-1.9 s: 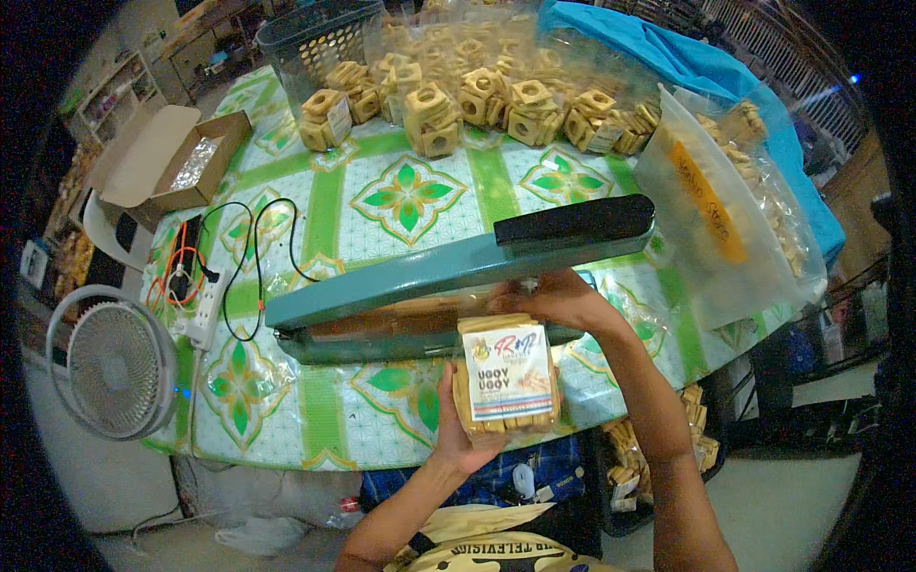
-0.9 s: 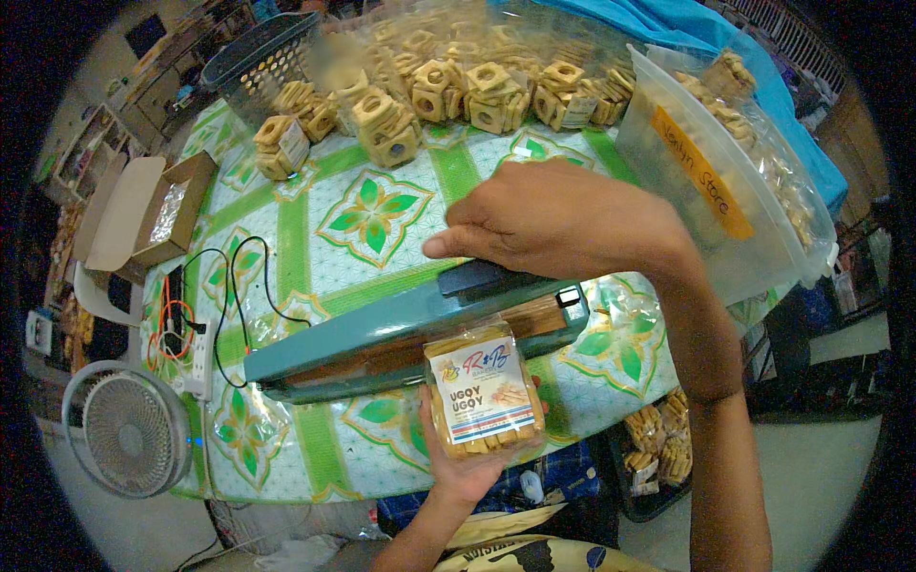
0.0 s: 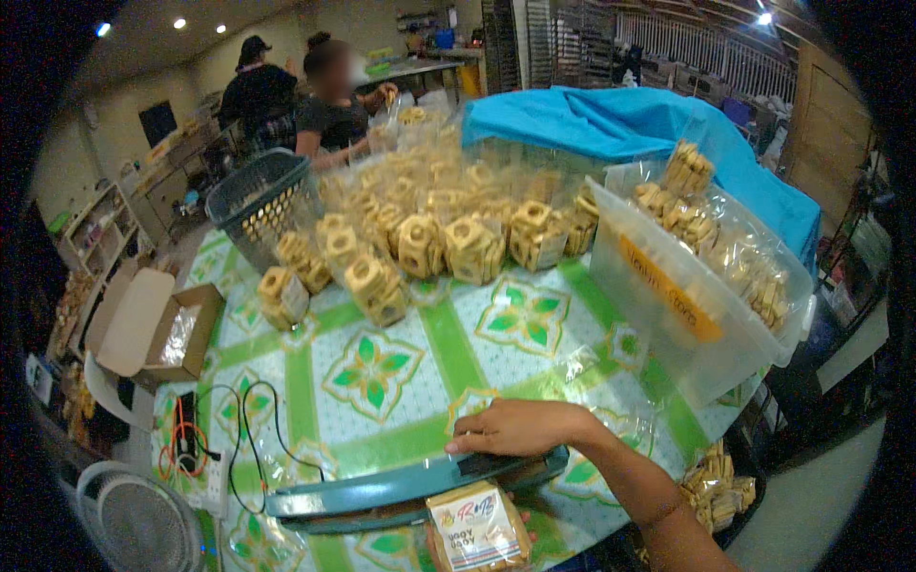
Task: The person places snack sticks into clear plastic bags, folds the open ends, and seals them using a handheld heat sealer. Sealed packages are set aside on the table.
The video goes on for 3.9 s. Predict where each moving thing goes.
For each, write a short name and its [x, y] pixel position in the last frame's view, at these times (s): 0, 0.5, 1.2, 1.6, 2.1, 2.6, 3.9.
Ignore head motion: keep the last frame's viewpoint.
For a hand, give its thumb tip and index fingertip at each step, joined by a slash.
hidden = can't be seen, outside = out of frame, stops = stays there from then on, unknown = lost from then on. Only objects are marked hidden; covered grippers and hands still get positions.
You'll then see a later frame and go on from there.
teal heat sealer with black handle: [415, 483] [415, 483] [415, 484] [416, 484] [416, 486] [412, 478] [410, 461]
labeled clear bag of snack sticks: [475, 529] [473, 530] [475, 530] [475, 531] [479, 536] [487, 525] [463, 561]
left hand: [418, 529]/[474, 501] [413, 529]/[472, 499] [412, 526]/[471, 497] [417, 525]/[475, 497] [421, 530]/[486, 503] [430, 523]/[490, 498] [446, 551]/[440, 552]
right hand: [450, 449]/[464, 443] [448, 451]/[462, 444] [449, 452]/[462, 445] [448, 449]/[469, 447] [455, 450]/[469, 442] [471, 457]/[467, 448] [487, 556]/[476, 546]

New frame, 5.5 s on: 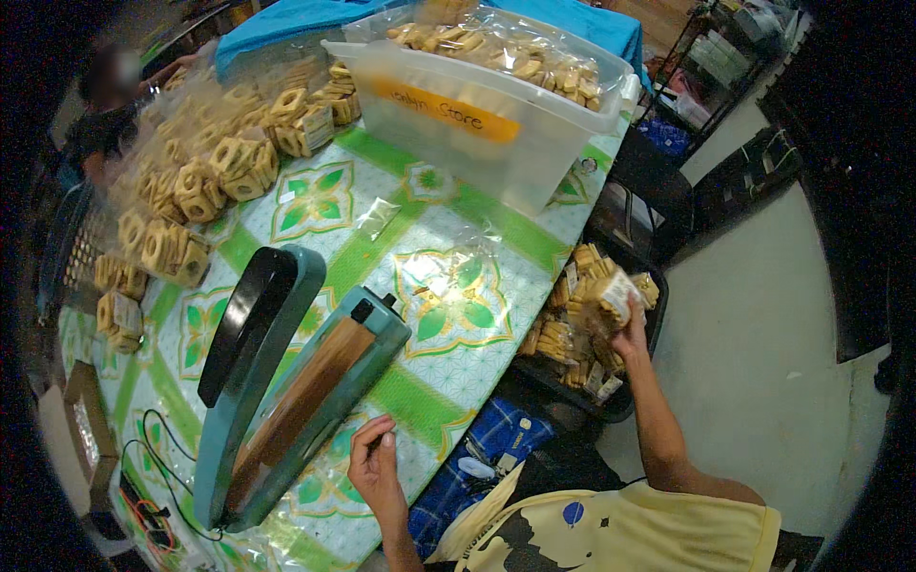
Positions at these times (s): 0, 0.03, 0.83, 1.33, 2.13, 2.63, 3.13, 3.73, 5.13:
labeled clear bag of snack sticks: [447, 9] [447, 9] [447, 9] [449, 1] [505, 360] [377, 445] [389, 449] [382, 448] [379, 446]
left hand: [389, 431]/[387, 420] [390, 430]/[389, 419] [407, 423]/[406, 414] [407, 416]/[405, 407] [389, 444]/[381, 408] [413, 494]/[298, 449] [320, 498]/[322, 447] [306, 461]/[324, 449] [362, 488]/[357, 481]
right hand: [634, 294]/[613, 291] [620, 296]/[605, 291] [634, 71]/[631, 65] outside [533, 244]/[556, 214] [388, 440]/[352, 394] [378, 412]/[345, 411] [353, 417]/[354, 412] [390, 465]/[386, 453]

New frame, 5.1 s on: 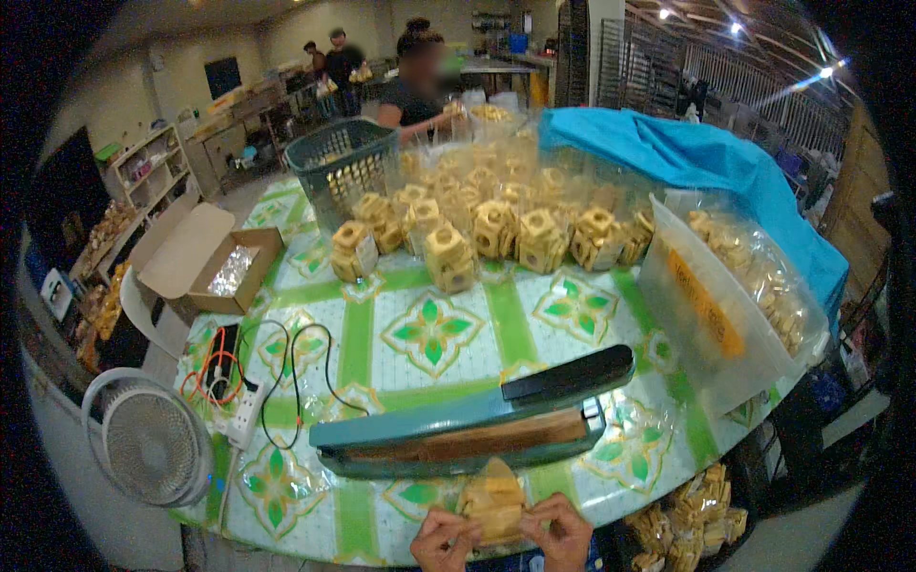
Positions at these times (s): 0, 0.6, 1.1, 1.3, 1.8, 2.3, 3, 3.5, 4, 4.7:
left hand: [476, 524]/[472, 517] [492, 511]/[488, 500] [486, 508]/[487, 493] [485, 507]/[486, 494] [485, 506]/[483, 494] [481, 506]/[478, 497] [493, 516]/[491, 503] [492, 521]/[495, 508] [496, 518]/[493, 510] [502, 513]/[495, 502]
right hand: [518, 523]/[520, 514] [514, 514]/[516, 502] [535, 501]/[531, 487] [523, 489]/[540, 467] [523, 499]/[522, 499] [525, 520]/[521, 502] [527, 516]/[531, 509] [524, 521]/[525, 514] [534, 514]/[533, 507] [534, 510]/[531, 502]

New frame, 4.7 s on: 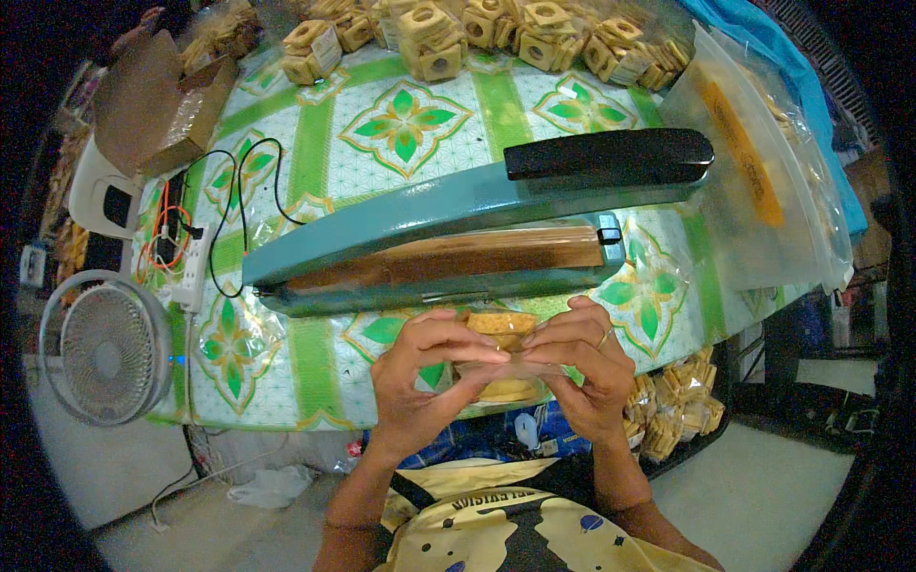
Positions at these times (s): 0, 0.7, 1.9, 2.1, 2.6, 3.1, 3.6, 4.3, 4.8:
teal heat sealer with black handle: [461, 200] [461, 200] [461, 200] [461, 200] [450, 214] [441, 249] [430, 251] stops
labeled clear bag of snack sticks: [501, 356] [503, 352] [510, 320] [513, 321] [508, 324] [509, 332] [515, 333] [513, 331] [507, 337]
left hand: [489, 365]/[482, 349] [483, 352]/[495, 332] [429, 309]/[527, 296] [436, 313]/[523, 299] [436, 314]/[519, 301] [426, 318]/[516, 305] [439, 317]/[520, 310] [437, 317]/[515, 308] [426, 319]/[514, 310]
right hand: [532, 364]/[529, 353] [522, 353]/[503, 339] [500, 254]/[492, 224] [511, 248]/[506, 212] [521, 137]/[520, 123] [497, 198]/[505, 208] [501, 199]/[503, 199] stops

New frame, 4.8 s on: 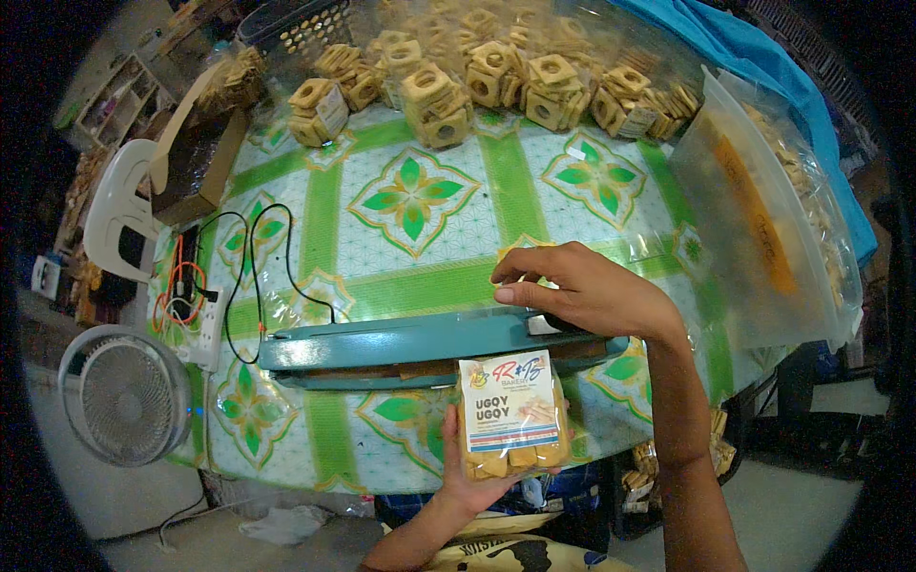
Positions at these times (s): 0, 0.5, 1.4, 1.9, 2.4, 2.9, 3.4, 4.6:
teal heat sealer with black handle: [441, 339] [445, 345] [450, 332] [463, 303] stops
labeled clear bag of snack sticks: [512, 415] [506, 422] [507, 400] [514, 459] [491, 469] [498, 447] [534, 451] hidden
left hand: [434, 401]/[521, 385] [431, 406]/[523, 390] [447, 398]/[488, 374] [456, 425]/[488, 399] [478, 508]/[488, 417] [465, 449]/[452, 440] [451, 461]/[476, 417] [538, 440]/[544, 426]
right hand: [505, 295]/[511, 286] [503, 298]/[509, 285] [548, 273]/[550, 262] [515, 425]/[517, 408] [503, 469]/[507, 462] [547, 451]/[552, 434] [544, 511]/[549, 410] [827, 252]/[829, 248]

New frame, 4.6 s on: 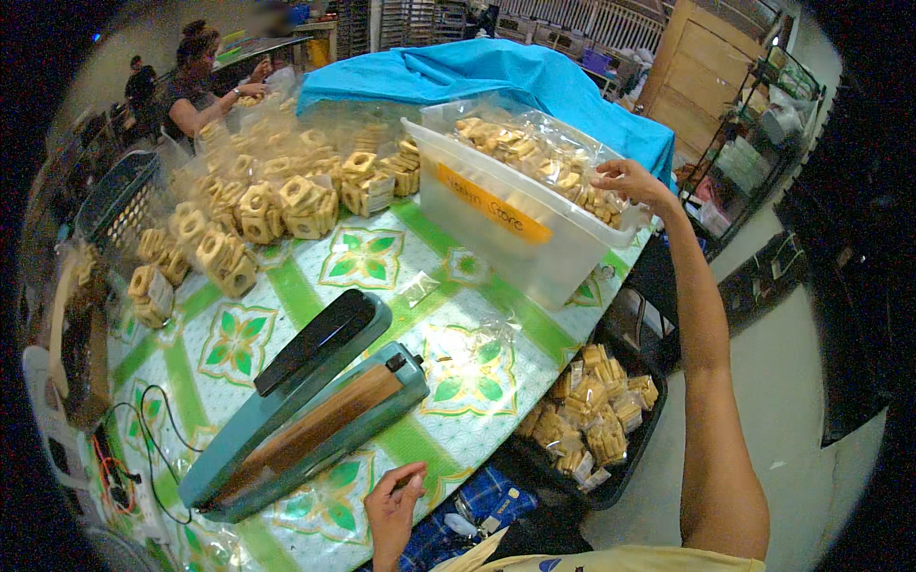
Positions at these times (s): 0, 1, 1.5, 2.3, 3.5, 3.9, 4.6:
labeled clear bag of snack sticks: [605, 204] [608, 178] [401, 501] [376, 511] [375, 492] stops
left hand: [418, 478]/[419, 466] [410, 482]/[416, 468] [462, 530]/[361, 455] [326, 509]/[328, 487] [346, 528]/[338, 503] [374, 524]/[349, 505] [367, 516]/[351, 513]
right hand: [592, 181]/[598, 176] [648, 89]/[649, 105] [443, 494]/[462, 457] [382, 469]/[362, 465] [409, 509]/[394, 485] [398, 512]/[401, 492] [391, 499]/[397, 485]

